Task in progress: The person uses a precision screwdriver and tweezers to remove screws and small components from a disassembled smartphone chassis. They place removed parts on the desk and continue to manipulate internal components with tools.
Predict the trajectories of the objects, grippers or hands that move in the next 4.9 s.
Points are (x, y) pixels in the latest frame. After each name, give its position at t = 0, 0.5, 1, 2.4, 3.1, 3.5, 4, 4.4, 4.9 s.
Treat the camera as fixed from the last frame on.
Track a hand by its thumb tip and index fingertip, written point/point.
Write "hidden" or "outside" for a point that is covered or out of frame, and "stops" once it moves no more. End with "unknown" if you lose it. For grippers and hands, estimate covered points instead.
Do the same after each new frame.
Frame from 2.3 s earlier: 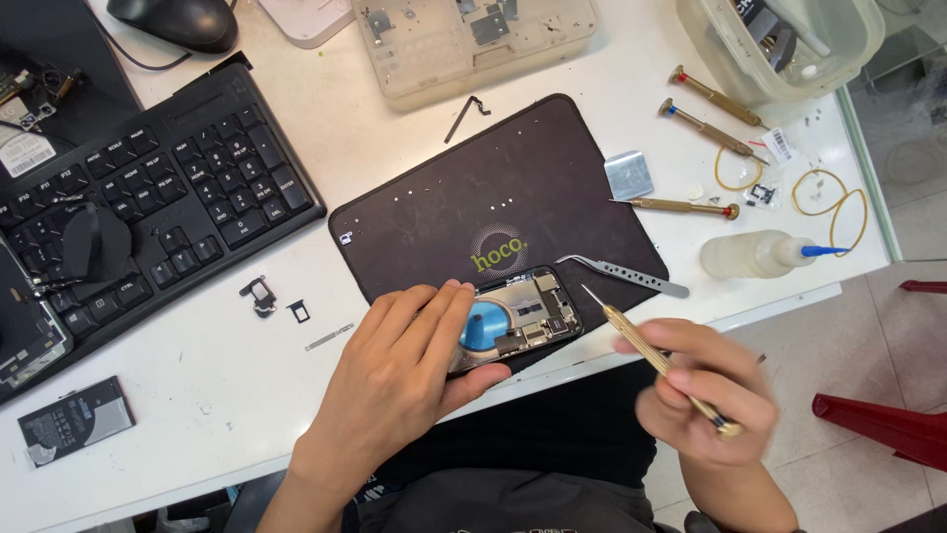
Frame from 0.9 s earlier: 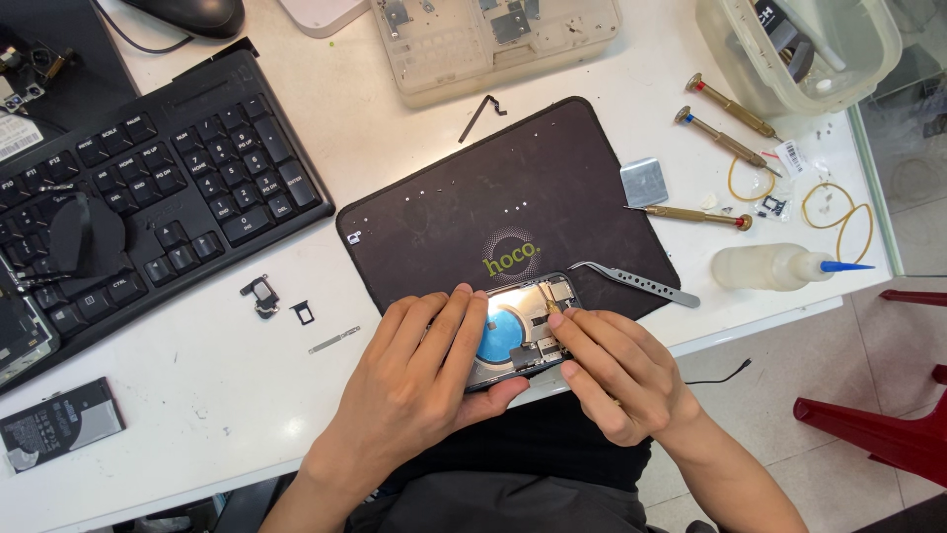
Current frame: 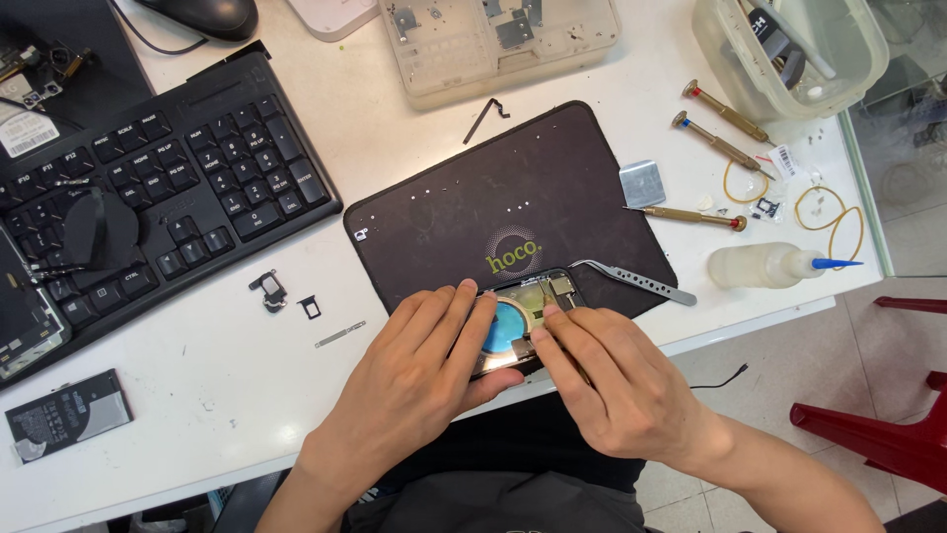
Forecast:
gold precision screwdriver with black cap: (555, 308) (566, 335) (571, 338) (560, 313) (557, 313) (555, 312) (576, 345) (576, 340) (582, 335)
left hand: (519, 380)/(480, 299) (519, 383)/(478, 298) (518, 385)/(477, 299) (519, 384)/(475, 296) (518, 384)/(475, 295) (518, 385)/(474, 296) (518, 386)/(476, 295) (517, 386)/(476, 296) (517, 383)/(473, 278)
right hand: (551, 355)/(544, 324) (555, 349)/(543, 317) (557, 367)/(541, 325) (598, 344)/(571, 317) (593, 344)/(566, 309) (586, 348)/(562, 312) (569, 361)/(541, 320) (576, 361)/(543, 321) (593, 358)/(557, 322)

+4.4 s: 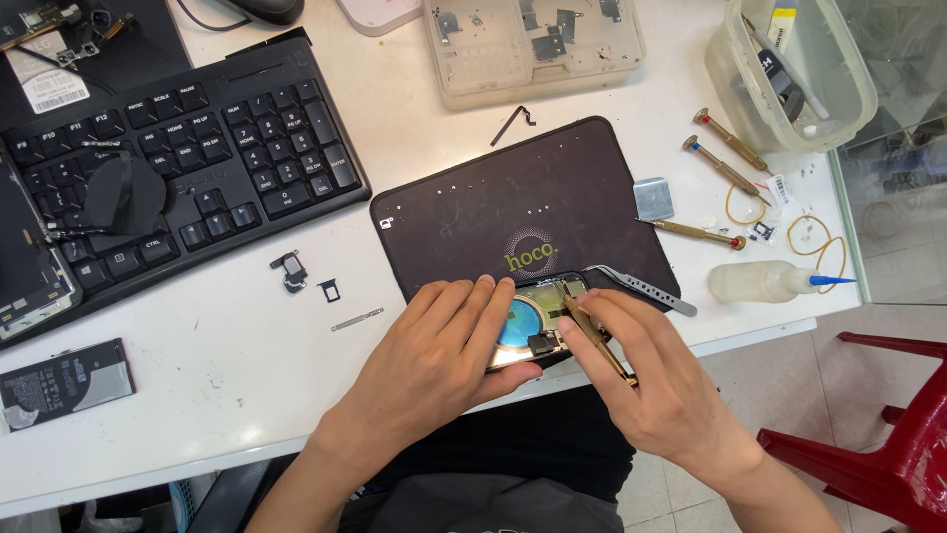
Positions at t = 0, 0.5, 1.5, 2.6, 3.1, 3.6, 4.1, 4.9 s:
gold precision screwdriver with black cap: (596, 336) (601, 332) (576, 173) (599, 293) (568, 318) (572, 335) (573, 338) (565, 343)
left hand: (536, 379)/(501, 290) (536, 376)/(502, 271) (517, 376)/(496, 275) (528, 382)/(491, 285) stops
right hand: (593, 357)/(568, 315) (609, 356)/(581, 317) (568, 176)/(561, 129) (602, 303)/(623, 288) (579, 351)/(586, 350) (579, 350)/(575, 348) (578, 350)/(572, 349) (560, 358)/(551, 325)

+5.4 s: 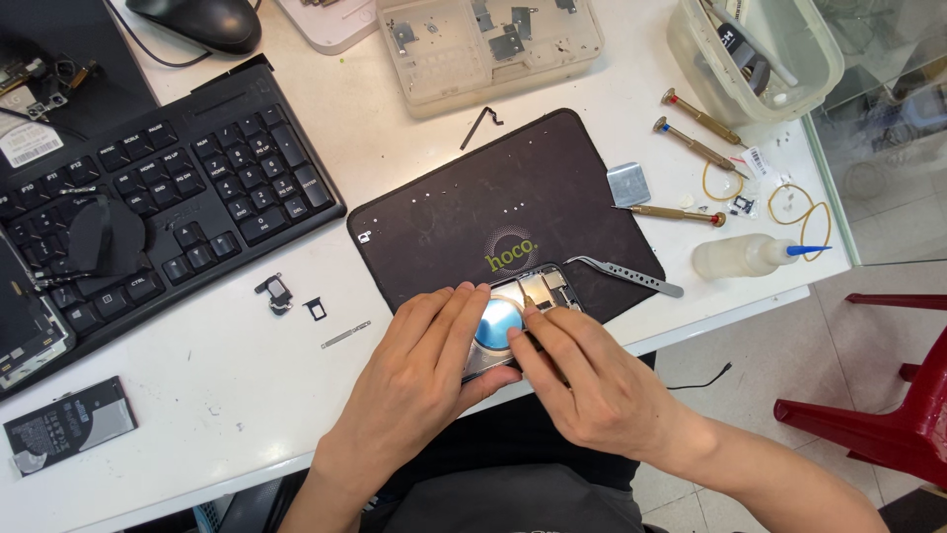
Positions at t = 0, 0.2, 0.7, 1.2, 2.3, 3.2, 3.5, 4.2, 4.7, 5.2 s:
gold precision screwdriver with black cap: (534, 315) (550, 337) (546, 337) (552, 331) (538, 316) (616, 310) (641, 299) stops
left hand: (518, 379)/(477, 290) (517, 379)/(475, 288) (515, 377)/(473, 285) (515, 380)/(473, 285) (508, 380)/(467, 288) (546, 316)/(544, 301) (511, 304)/(537, 282) (532, 294)/(530, 291) (424, 186)/(414, 184) (370, 163)/(381, 143)
right hand: (541, 359)/(524, 322) (539, 362)/(528, 316) (544, 358)/(518, 319) (550, 354)/(525, 313) (561, 363)/(541, 333) (631, 317)/(627, 272) (654, 307)/(650, 265) (652, 310)/(649, 268) (653, 307)/(653, 262) (648, 305)/(652, 260)

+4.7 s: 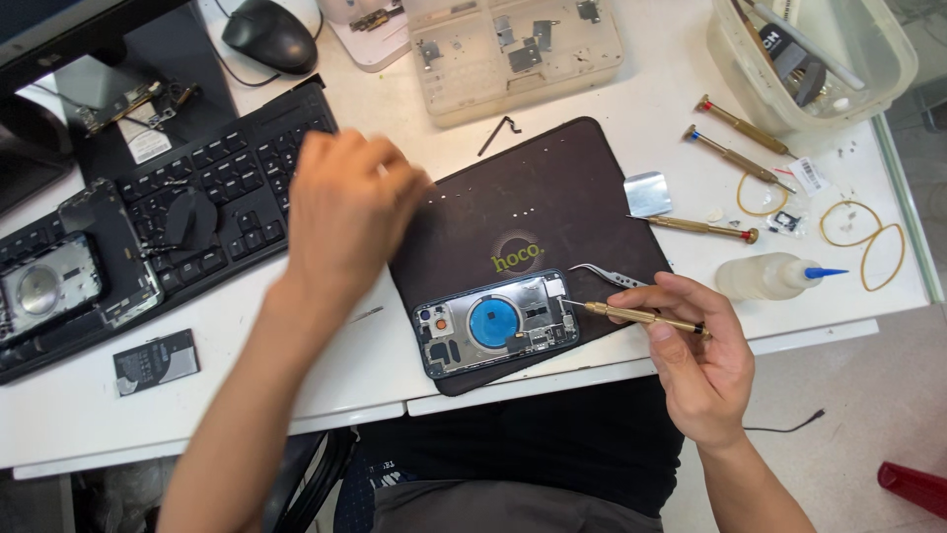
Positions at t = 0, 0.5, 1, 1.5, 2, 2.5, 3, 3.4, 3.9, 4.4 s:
gold precision screwdriver with black cap: (636, 315) (636, 315) (642, 313) (637, 312) (654, 294) (632, 246) (627, 229) (620, 233) (615, 241) (624, 246)
thin silver metal bracket strip: (365, 312) (365, 312) (365, 312) (365, 312) (365, 312) (365, 312) (365, 312) (363, 319) (362, 320) (422, 336)
left hand: (428, 193)/(419, 191) (392, 173)/(403, 155) (501, 307)/(520, 289) (497, 292)/(503, 284) (379, 147)/(386, 129) (441, 382)/(417, 279) (318, 343)/(303, 318) (349, 337)/(340, 327) (366, 333)/(352, 314) (398, 344)/(389, 331)
right hand: (659, 326)/(663, 278) (656, 323)/(663, 275) (663, 321)/(669, 275) (660, 322)/(663, 273) (670, 300)/(689, 247) (637, 270)/(625, 254) (634, 257)/(615, 233) (635, 260)/(617, 234) (623, 268)/(604, 252) (601, 313)/(589, 294)

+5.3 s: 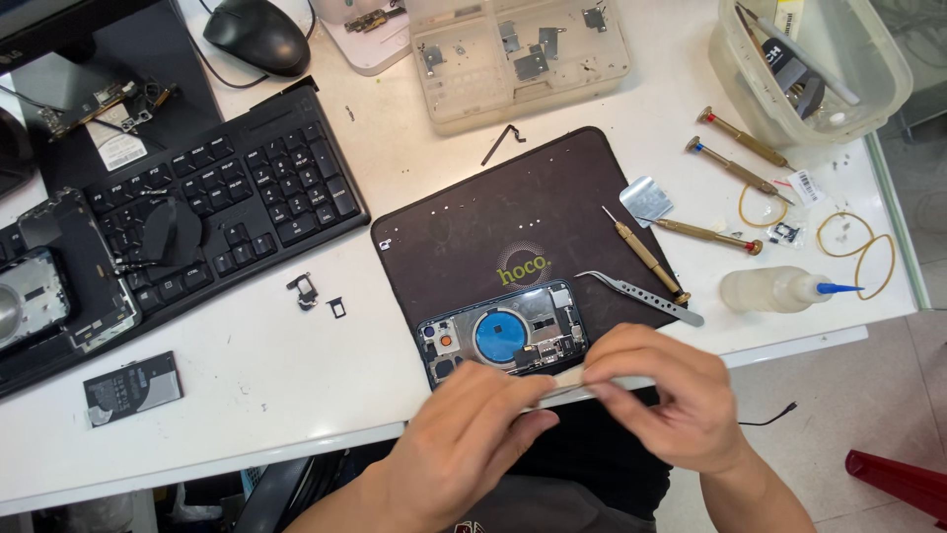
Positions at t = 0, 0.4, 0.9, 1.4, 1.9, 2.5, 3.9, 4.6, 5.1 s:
thin silver metal bracket strip: (568, 382) (593, 341) (558, 379) (561, 396) (554, 384) (507, 296) (513, 290) stops
left hand: (552, 421)/(548, 373) (512, 391)/(493, 307) (546, 414)/(531, 362) (550, 413)/(533, 393) (538, 403)/(530, 379) (495, 340)/(479, 309) (481, 311)/(492, 286) (482, 304)/(482, 301) (479, 306)/(477, 313)
right hand: (592, 385)/(593, 368) (619, 339)/(626, 327) (582, 371)/(592, 355) (577, 398)/(591, 375) (570, 385)/(577, 368) (526, 326)/(533, 307) (531, 297)/(528, 280) stops

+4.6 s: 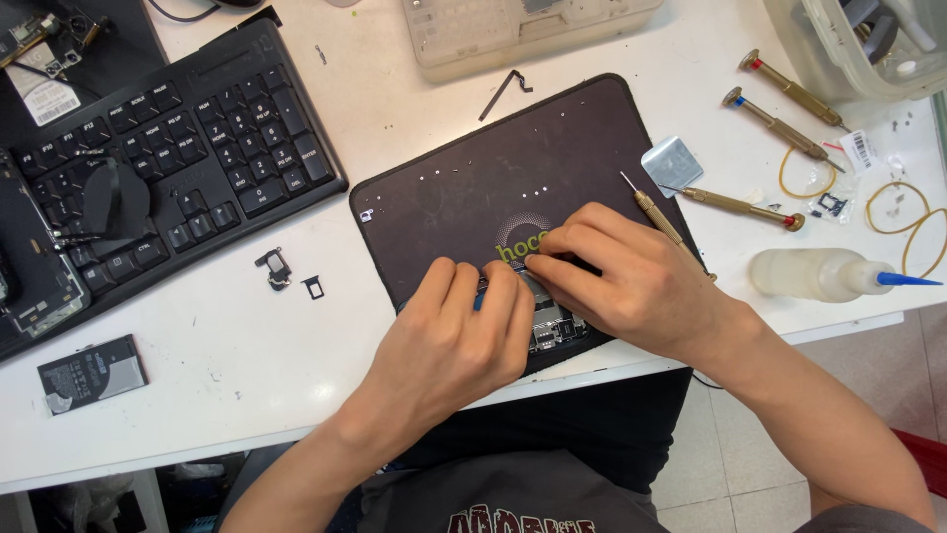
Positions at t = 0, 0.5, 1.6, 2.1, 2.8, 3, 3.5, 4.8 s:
gold precision screwdriver with black cap: (658, 218) (658, 218) (658, 218) (658, 218) (680, 234) (665, 234) (645, 296) (673, 236)
open smartphone chassis with blue disc: (521, 315) (521, 315) (521, 315) (525, 309) (524, 340) (520, 337) (509, 336) (504, 338)
right hand: (539, 283)/(536, 258) (539, 274)/(538, 258) (554, 280)/(539, 256) (660, 280)/(658, 259) (659, 247)/(675, 229) (648, 241)/(663, 227) (639, 286)/(639, 266) (641, 219)/(700, 181)

